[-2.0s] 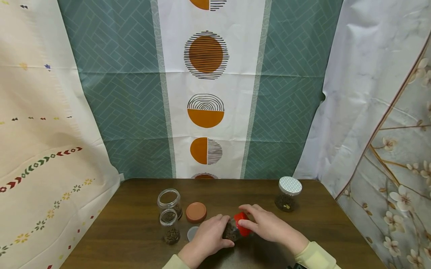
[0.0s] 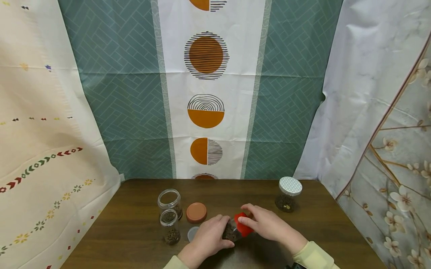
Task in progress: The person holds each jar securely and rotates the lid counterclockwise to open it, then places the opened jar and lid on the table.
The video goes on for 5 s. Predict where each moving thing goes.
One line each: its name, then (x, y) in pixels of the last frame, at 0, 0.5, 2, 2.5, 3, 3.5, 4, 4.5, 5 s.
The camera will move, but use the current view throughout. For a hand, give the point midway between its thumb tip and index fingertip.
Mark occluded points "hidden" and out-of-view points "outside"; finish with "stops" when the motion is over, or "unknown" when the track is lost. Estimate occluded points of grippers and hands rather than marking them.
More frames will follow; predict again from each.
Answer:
small clear jar with dark contents: (231, 230) (231, 230) (232, 229) (234, 229) (234, 225) (234, 217) (233, 207) (232, 200) (231, 198)
red lid: (242, 224) (243, 224) (244, 223) (249, 220) (253, 216) (256, 214) (254, 209) (251, 206) (250, 206)
left hand: (230, 234) (231, 234) (231, 234) (231, 234) (229, 231) (229, 222) (229, 211) (227, 206) (227, 202)
right hand: (237, 216) (237, 219) (239, 222) (244, 219) (248, 214) (251, 212) (249, 209) (247, 205) (246, 207)

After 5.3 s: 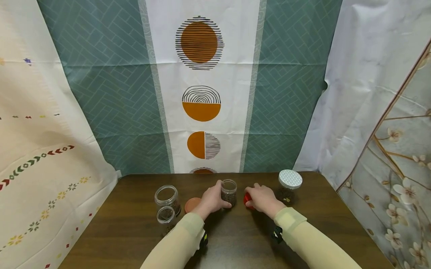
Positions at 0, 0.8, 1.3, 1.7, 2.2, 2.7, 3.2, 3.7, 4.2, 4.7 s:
left hand: (226, 196) (226, 196) (224, 191) (223, 188) (223, 191) (225, 194) (233, 196) (246, 197) (257, 197) (259, 196)
right hand: (244, 200) (244, 199) (243, 199) (242, 196) (246, 198) (255, 198) (264, 196) (273, 192) (277, 186) (275, 182)

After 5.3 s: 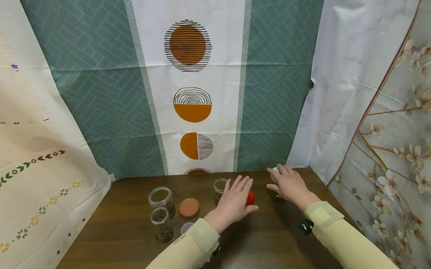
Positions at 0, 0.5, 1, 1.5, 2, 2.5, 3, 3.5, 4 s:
clear jar with white patterned lid: (275, 185) (275, 185) (276, 192) (275, 201) (267, 210) (255, 218) (242, 223) (228, 224) (223, 224)
left hand: (253, 194) (252, 194) (249, 196) (245, 203) unknown
right hand: (267, 177) (269, 178) (270, 183) (268, 190) (262, 197) (251, 203) (242, 205) (235, 206) (232, 207)

